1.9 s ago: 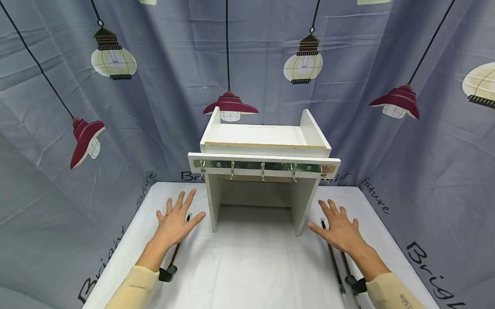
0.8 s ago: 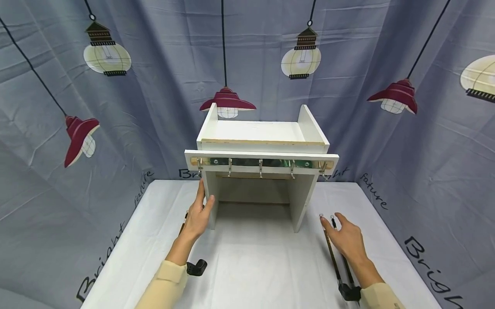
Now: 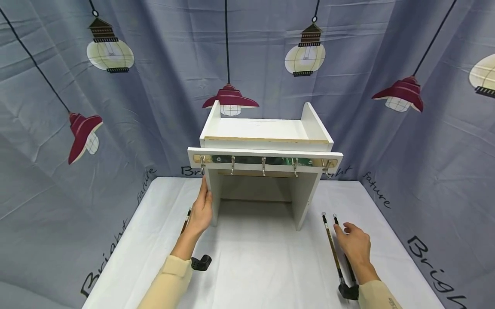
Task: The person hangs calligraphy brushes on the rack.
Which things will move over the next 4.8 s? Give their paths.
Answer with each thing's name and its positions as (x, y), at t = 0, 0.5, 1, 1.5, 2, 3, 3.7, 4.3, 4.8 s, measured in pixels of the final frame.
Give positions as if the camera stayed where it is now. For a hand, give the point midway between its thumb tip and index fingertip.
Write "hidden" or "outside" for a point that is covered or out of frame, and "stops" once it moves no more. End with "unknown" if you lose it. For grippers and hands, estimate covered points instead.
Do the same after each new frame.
dark-handled calligraphy brush: (345, 253) (345, 253) (345, 253) (345, 252) (345, 251) (341, 238) (340, 236) (329, 231) (311, 231)
right hand: (348, 226) (349, 232) (347, 235) (348, 235) (349, 234) (346, 211) (349, 206) (334, 207) (315, 209)

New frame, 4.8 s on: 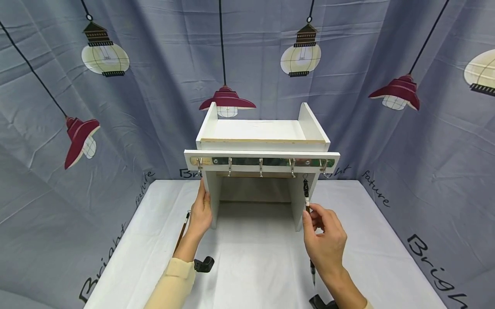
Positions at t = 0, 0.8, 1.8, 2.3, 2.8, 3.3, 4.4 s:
dark-handled calligraphy brush: (309, 232) (298, 231) (288, 215) (287, 210) stops
right hand: (313, 209) (301, 210) (294, 204) (293, 201) (296, 204) (313, 214) (332, 226)

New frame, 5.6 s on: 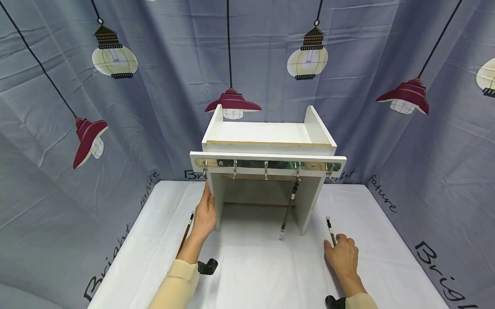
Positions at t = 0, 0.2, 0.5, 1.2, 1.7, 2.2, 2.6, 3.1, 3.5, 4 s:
golden-brown calligraphy brush: (338, 254) (338, 254) (338, 254) (338, 254) (339, 253) (338, 253) (339, 249) (340, 247) (341, 244) (343, 240)
right hand: (340, 240) (340, 241) (341, 240) (341, 240) (341, 240) (342, 236) (343, 231) (345, 226) (348, 221) (352, 216)

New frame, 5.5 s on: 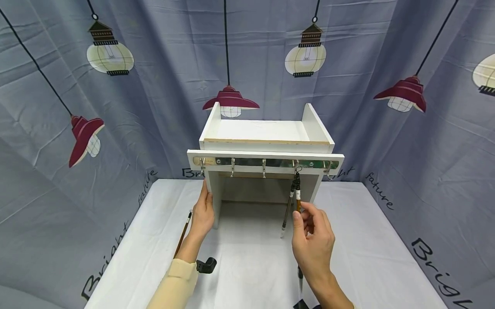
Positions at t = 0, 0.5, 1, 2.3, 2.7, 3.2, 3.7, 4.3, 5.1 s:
golden-brown calligraphy brush: (299, 234) (281, 236) (273, 233) (265, 223) (266, 219) (264, 215) (261, 210) stops
right hand: (304, 209) (281, 215) (273, 214) (269, 211) (269, 210) (268, 208) (268, 208) (278, 213) (323, 203)

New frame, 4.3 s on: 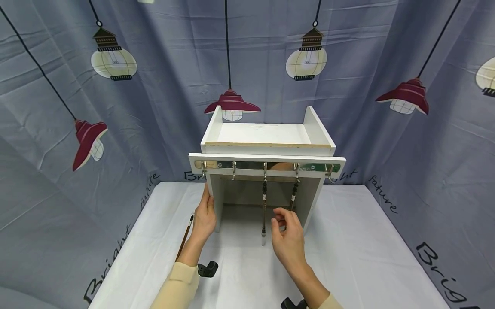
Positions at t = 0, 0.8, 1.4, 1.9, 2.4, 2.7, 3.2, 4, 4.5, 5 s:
left hand: (215, 189) (216, 189) (215, 189) (215, 189) (213, 188) (207, 194) (201, 202) (198, 215) (196, 225) (195, 229)
right hand: (279, 216) (325, 206) (324, 197) (322, 192) stops

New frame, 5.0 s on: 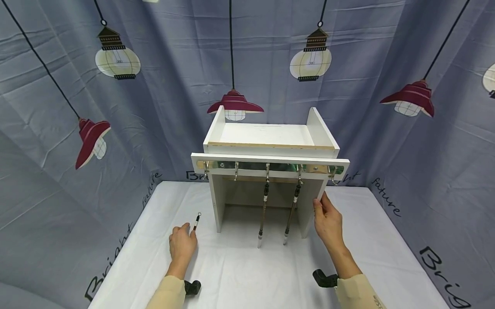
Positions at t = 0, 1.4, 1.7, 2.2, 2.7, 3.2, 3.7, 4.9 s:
reddish-brown calligraphy brush: (188, 244) (188, 243) (190, 238) (192, 231) (194, 228) (196, 228) (199, 228) (217, 232)
left hand: (197, 228) (199, 228) (200, 220) (200, 209) (199, 201) (200, 200) (203, 199) (227, 204)

